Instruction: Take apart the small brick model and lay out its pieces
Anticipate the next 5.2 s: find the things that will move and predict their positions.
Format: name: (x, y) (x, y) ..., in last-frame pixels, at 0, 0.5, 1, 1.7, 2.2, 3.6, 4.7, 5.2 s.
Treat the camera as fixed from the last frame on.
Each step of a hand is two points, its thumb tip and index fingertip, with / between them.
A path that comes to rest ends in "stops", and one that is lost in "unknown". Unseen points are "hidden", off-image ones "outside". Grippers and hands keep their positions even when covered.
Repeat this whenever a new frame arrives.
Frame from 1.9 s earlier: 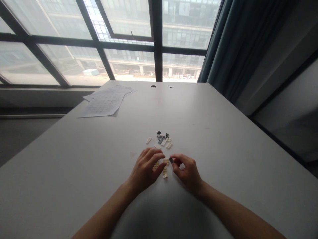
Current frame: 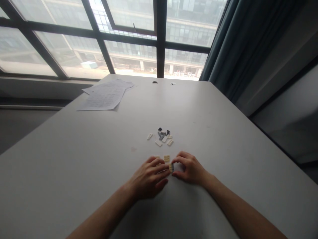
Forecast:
white studded brick: (150, 137) (150, 137) (151, 137) (173, 158) (174, 157) (176, 158) (168, 189) (167, 186)
left hand: (167, 179)/(174, 174) (150, 148)/(148, 140) (150, 136)/(149, 137) (171, 159)/(171, 162) (172, 159)/(170, 159) (162, 150)/(161, 151) (165, 191)/(169, 186) (158, 180)/(160, 182)
right hand: (173, 174)/(172, 164) (174, 161)/(175, 151) (177, 157)/(176, 150) (176, 157)/(175, 161) (177, 157)/(176, 158) (176, 162)/(178, 154) (177, 167)/(174, 163) (171, 143)/(170, 137)

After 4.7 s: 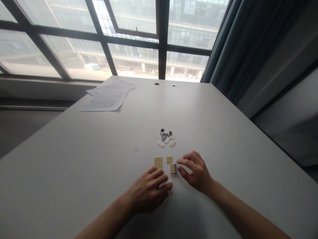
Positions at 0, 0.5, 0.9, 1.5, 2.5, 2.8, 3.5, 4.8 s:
gray brick: hidden hidden hidden (164, 138) (165, 174) (166, 173) (166, 174) (165, 178)
left hand: (168, 192)/(173, 187) (161, 181)/(164, 183) (161, 181)/(162, 184) (161, 181)/(163, 184) (163, 174)/(165, 172) (163, 174)/(163, 175) (164, 175)/(165, 176) (166, 182)/(167, 174)
right hand: (180, 168)/(177, 164) (173, 144)/(173, 138) (165, 141)/(164, 138) (163, 141)/(163, 140) (166, 177)/(169, 172) (168, 176)/(168, 174) (168, 180)/(169, 175) (173, 178)/(172, 174)

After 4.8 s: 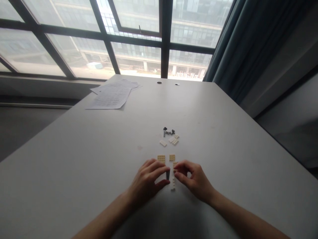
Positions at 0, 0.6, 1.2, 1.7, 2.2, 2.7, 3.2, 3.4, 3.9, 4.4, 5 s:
white studded brick: (173, 184) (173, 183) (174, 182) (175, 182) (174, 182) (174, 182) (182, 182) stops
gray brick: (168, 175) (169, 181) (171, 181) (171, 182) (171, 181) (171, 181) (179, 182) stops
left hand: (168, 179)/(170, 171) (170, 189)/(169, 179) (171, 187)/(170, 182) (168, 181)/(169, 174) (168, 181)/(169, 174) (168, 180)/(169, 176) (168, 180)/(168, 176) (168, 180)/(168, 177) (168, 181)/(168, 177) (167, 181)/(168, 178) (161, 142)/(160, 140)
right hand: (176, 175)/(174, 172) (178, 187)/(174, 183) (178, 187)/(175, 183) (173, 190)/(173, 176) (172, 188)/(172, 177) (172, 187)/(172, 179) (181, 187)/(180, 179) (179, 189)/(178, 181) (178, 187)/(177, 178) (177, 188)/(177, 177) (182, 177)/(180, 173)

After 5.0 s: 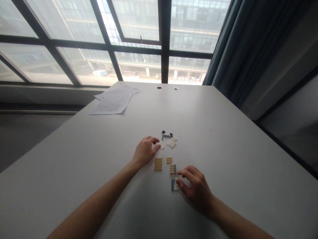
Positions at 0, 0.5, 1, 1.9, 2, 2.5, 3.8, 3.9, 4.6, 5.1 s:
gray brick: (162, 137) (162, 136) (177, 174) (178, 174) (178, 174) (170, 184) (171, 188) (171, 189) (175, 194) (177, 191)
left hand: (159, 145)/(159, 143) (159, 136)/(158, 139) (174, 174)/(175, 178) (177, 182)/(179, 172) (177, 182)/(179, 173) (168, 190)/(170, 182) (168, 187)/(165, 189) (169, 187)/(165, 190) (163, 192)/(167, 195) (170, 194)/(167, 193)
right hand: (179, 180)/(177, 176) (182, 175)/(180, 172) (181, 173)/(180, 174) (179, 179)/(179, 174) (179, 179)/(178, 176) (178, 184)/(179, 185) (171, 196)/(178, 189) (173, 194)/(178, 190) (181, 191)/(175, 184) (176, 197)/(180, 189)

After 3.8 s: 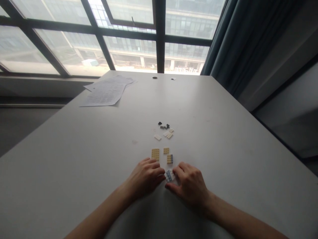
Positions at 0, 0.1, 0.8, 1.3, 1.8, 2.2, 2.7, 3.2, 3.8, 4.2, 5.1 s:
gray brick: (167, 177) (168, 177) (171, 182) (173, 179) (173, 179) (181, 176) (182, 184) (176, 175) stops
left hand: (164, 176)/(162, 178) (166, 176)/(161, 179) (160, 181)/(163, 183) (167, 183)/(164, 182) (168, 179)/(165, 180) (168, 180)/(167, 177) (166, 182)/(174, 181) (171, 184)/(174, 182) (166, 180)/(165, 179) (168, 179)/(168, 181) (166, 178)/(168, 176)
right hand: (167, 185)/(175, 178) (169, 182)/(174, 178) (177, 179)/(171, 173) (172, 185)/(177, 177) (174, 182)/(176, 177) (177, 178)/(175, 169) (185, 190)/(181, 178) (177, 180)/(175, 173) (175, 182)/(174, 169) (174, 179)/(173, 172) (175, 171)/(175, 166)

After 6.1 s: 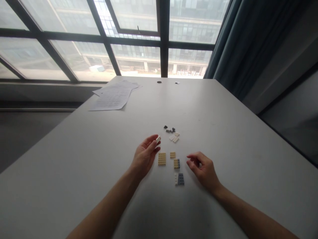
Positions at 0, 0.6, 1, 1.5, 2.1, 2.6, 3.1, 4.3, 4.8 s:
white flat tile: (158, 139) (150, 143) (150, 143) (151, 144) (161, 180) (163, 178) stops
white flat tile: (172, 137) (172, 137) (172, 138) (179, 134) (165, 179) stops
cream flat tile: (176, 140) (176, 140) (176, 140) (176, 140) (176, 140) (176, 140) (176, 140) (176, 140) (182, 151)
left hand: (157, 141)/(157, 137) (147, 144)/(148, 142) (148, 145)/(147, 143) (149, 145)/(149, 144) (161, 182)/(163, 179) (163, 186)/(164, 175) (165, 184)/(167, 177) (160, 180)/(162, 173) (164, 177)/(166, 170)
right hand: (190, 161)/(188, 159) (170, 140)/(171, 138) (170, 139)/(170, 138) (184, 134)/(182, 134) (167, 185)/(166, 180) (174, 174)/(173, 169) (187, 166)/(187, 164) (175, 141)/(175, 139) (184, 150)/(183, 149)

